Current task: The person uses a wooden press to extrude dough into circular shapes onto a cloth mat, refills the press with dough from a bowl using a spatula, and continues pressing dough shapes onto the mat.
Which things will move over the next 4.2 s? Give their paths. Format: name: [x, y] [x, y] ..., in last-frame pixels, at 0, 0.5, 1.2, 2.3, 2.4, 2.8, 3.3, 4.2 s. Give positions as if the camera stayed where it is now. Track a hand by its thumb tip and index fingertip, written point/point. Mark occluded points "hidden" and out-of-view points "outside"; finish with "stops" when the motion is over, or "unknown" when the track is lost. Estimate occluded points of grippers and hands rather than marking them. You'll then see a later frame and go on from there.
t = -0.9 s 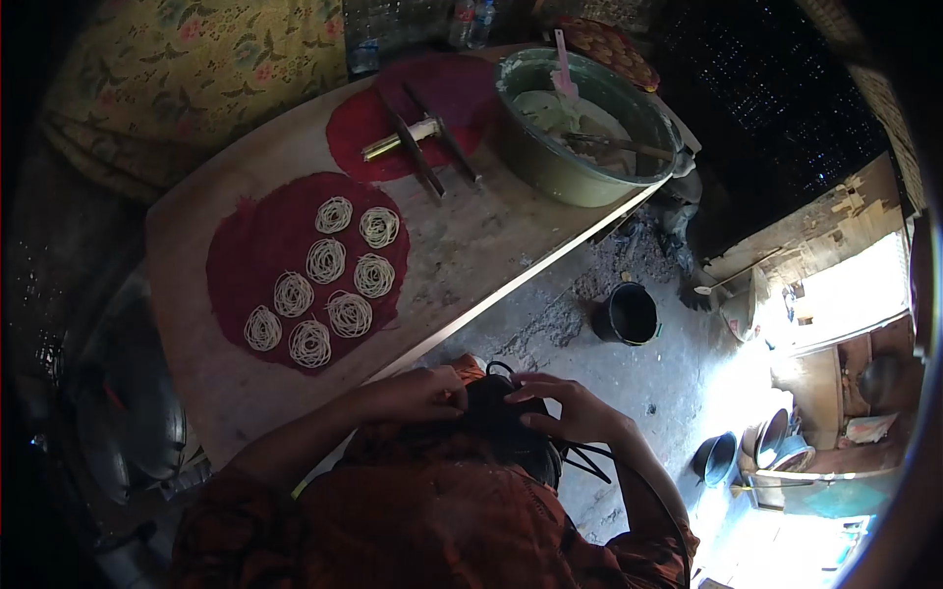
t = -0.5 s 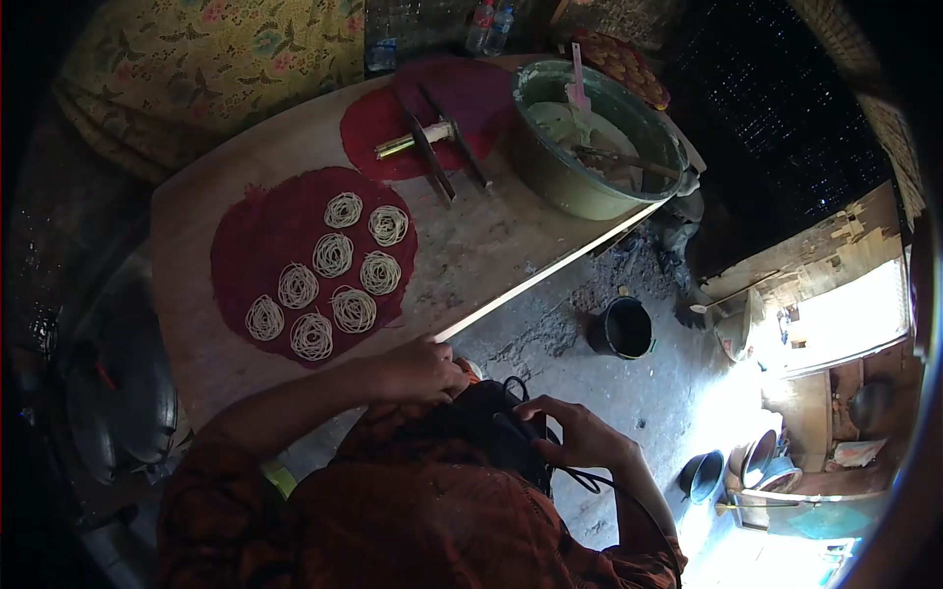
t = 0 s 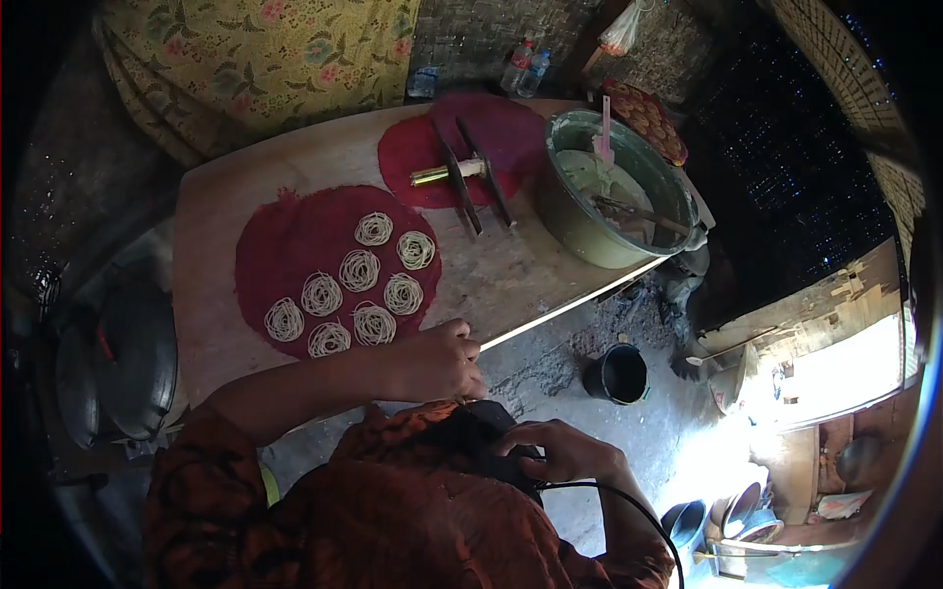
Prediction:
left hand: [463, 396]/[465, 393] [450, 401]/[451, 395] [439, 412]/[445, 409] [470, 448]/[465, 417] [469, 451]/[463, 422] [471, 438]/[467, 426] [461, 426]/[455, 417] [512, 443]/[510, 426]
right hand: [526, 467]/[500, 451] [509, 459]/[483, 409] [506, 441]/[490, 424] [490, 439]/[485, 432] [492, 434]/[487, 428] [498, 432]/[493, 425] [532, 437]/[524, 434] [545, 445]/[535, 441]

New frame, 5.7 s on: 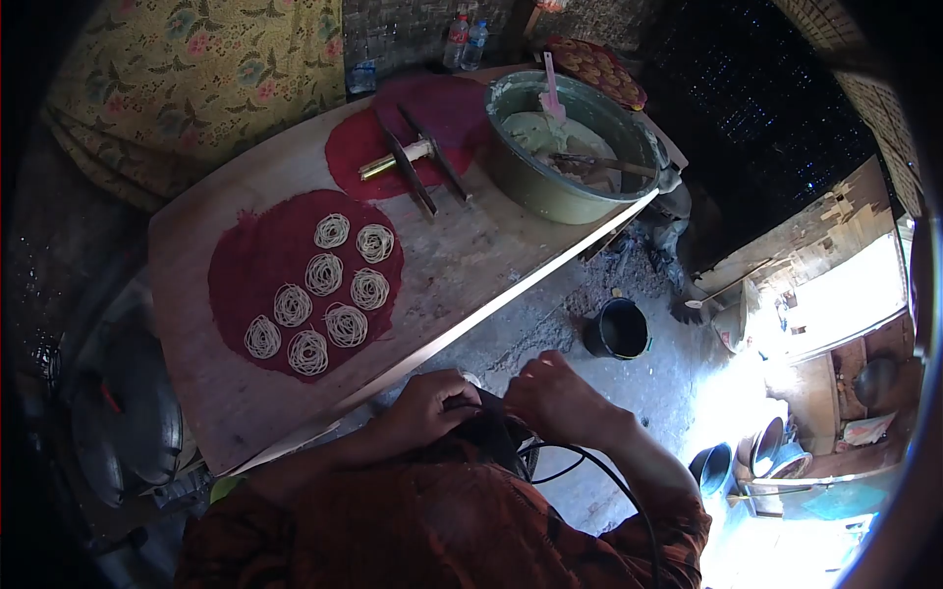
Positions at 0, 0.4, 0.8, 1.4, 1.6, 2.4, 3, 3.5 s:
left hand: [476, 413]/[473, 402] [481, 411]/[476, 402] [477, 411]/[472, 401] [483, 400]/[477, 391] [497, 416]/[496, 403] [306, 504]/[313, 501] [329, 498]/[335, 481] [341, 463]/[338, 447]
right hand: [512, 420]/[510, 413] [555, 449]/[544, 445] [565, 454]/[554, 453] [574, 435]/[549, 472] [705, 441]/[638, 488] [434, 440]/[426, 432] [528, 433]/[523, 427] [461, 207]/[456, 196]

